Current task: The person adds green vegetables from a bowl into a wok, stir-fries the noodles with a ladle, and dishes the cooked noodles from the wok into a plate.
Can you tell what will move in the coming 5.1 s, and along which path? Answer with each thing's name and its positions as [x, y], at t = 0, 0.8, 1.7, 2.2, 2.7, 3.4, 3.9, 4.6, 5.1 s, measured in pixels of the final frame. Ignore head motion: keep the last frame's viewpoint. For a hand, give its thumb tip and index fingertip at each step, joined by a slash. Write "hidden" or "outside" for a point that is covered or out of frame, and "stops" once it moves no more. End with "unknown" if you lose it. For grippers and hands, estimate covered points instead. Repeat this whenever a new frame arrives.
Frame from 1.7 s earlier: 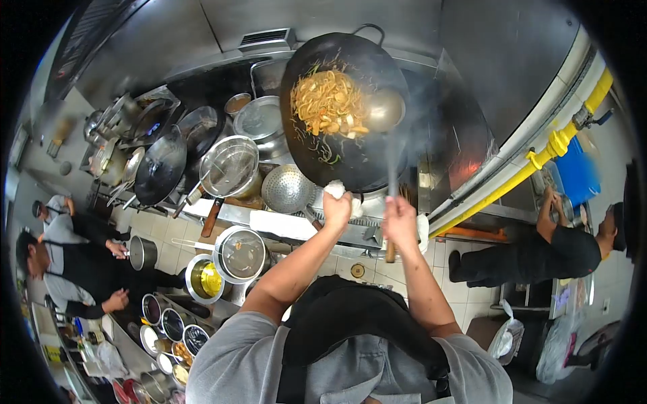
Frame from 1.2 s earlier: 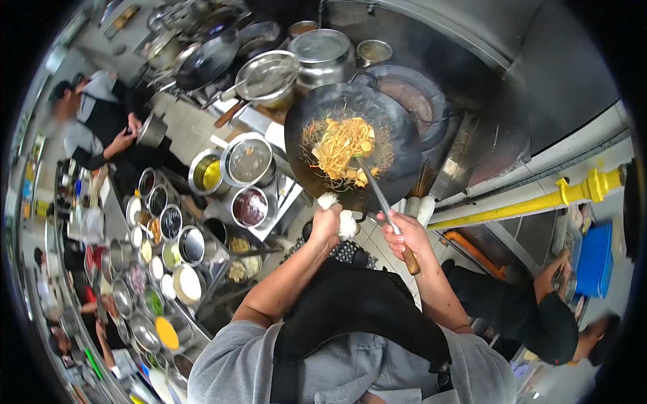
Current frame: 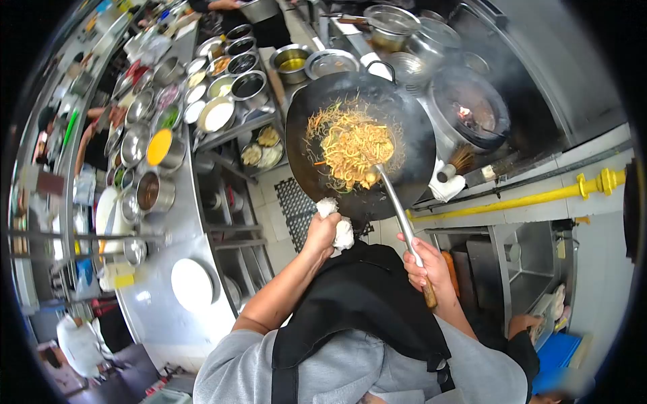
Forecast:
large black wok: [361, 146] [170, 311] [167, 342] [167, 344] [160, 345] [147, 341] [153, 334] stops
long metal ladle: [396, 205] [205, 309] [172, 264] [179, 259] [168, 269] [135, 313] [143, 312] [145, 298] [152, 280]
white cloth: [336, 222] [238, 347] [216, 330] [213, 332] [204, 341] [197, 339] [200, 328] stops
stir-fried noodles: [353, 146] [168, 322] [169, 334] [173, 327] [167, 328] [161, 327] [166, 323] [164, 316] [166, 314]
left hand: [340, 216]/[342, 210] [235, 344]/[229, 340] [212, 330]/[207, 333] [209, 331]/[206, 335] [199, 342]/[195, 341] [194, 337]/[188, 339] [197, 327]/[192, 330] stops
right hand: [417, 241]/[401, 237] [237, 307]/[236, 312] [192, 243]/[196, 247] [208, 235]/[200, 234] [197, 241]/[189, 240] [152, 286]/[138, 290] [164, 283]/[149, 287] [162, 267]/[149, 273] [165, 246]/[153, 252]

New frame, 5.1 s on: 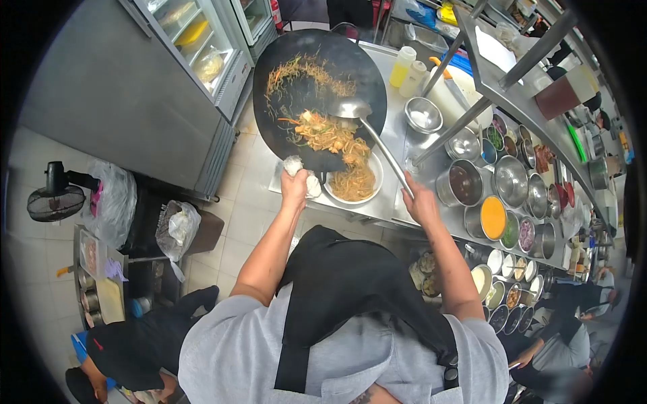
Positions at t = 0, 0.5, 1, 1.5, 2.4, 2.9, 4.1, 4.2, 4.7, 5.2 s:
long metal ladle: [381, 147] [390, 183] [390, 170] [386, 188] [357, 142] [385, 194] [397, 215] [396, 206] [366, 145] [385, 190]
white cloth: [302, 175] [300, 172] [302, 169] [303, 166] [302, 165] [300, 161] [298, 161] [299, 162] [297, 165] [293, 161]
stir-fried noodles: [336, 141] [334, 149] [339, 154] [342, 161] [346, 164] [348, 180] stops
left hand: [306, 172]/[306, 161] [303, 168]/[302, 158] [305, 164]/[305, 153] [305, 162]/[304, 151] [305, 161]/[304, 151] [303, 157]/[302, 148] [301, 157]/[300, 148] [302, 158]/[300, 147] [300, 161]/[299, 153] [295, 157]/[293, 146]
right hand: [406, 194]/[408, 173] [422, 237]/[423, 213] [410, 227]/[415, 205] [408, 243]/[412, 220] [380, 191]/[384, 170] [412, 253]/[415, 229] [421, 272]/[425, 249] [419, 266]/[423, 243] [385, 194]/[388, 172] [410, 251]/[414, 227]

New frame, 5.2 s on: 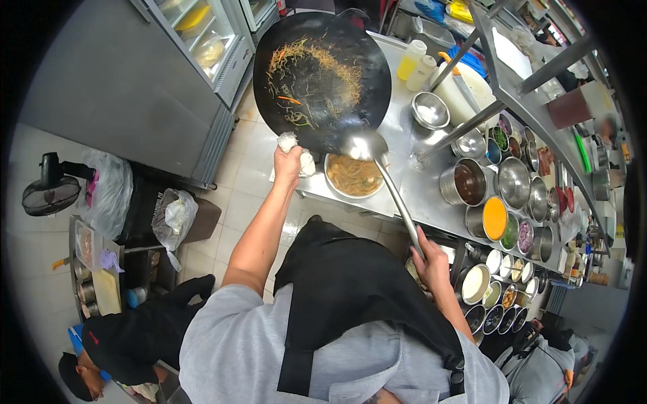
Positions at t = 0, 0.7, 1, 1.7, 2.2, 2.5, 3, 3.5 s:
large black wok: [322, 82] [328, 81] [326, 86] [324, 88] [324, 96] [340, 133] [418, 341] outside
long metal ladle: [392, 188] [403, 189] [406, 198] [409, 213] [369, 221] [342, 244] [387, 376] outside
white cloth: [297, 153] [297, 155] [300, 160] [296, 160] [280, 159] [272, 193] [330, 317] outside
left hand: [299, 148]/[298, 138] [300, 151]/[301, 142] [304, 157]/[303, 146] [299, 155]/[298, 144] [283, 152]/[290, 148] [275, 186]/[282, 182] [336, 321]/[343, 320] outside
right hand: [415, 251]/[420, 226] [435, 245]/[436, 221] [435, 255]/[438, 231] [430, 273]/[436, 248] [353, 283]/[360, 266] [317, 308]/[320, 287] [317, 399]/[327, 385] outside

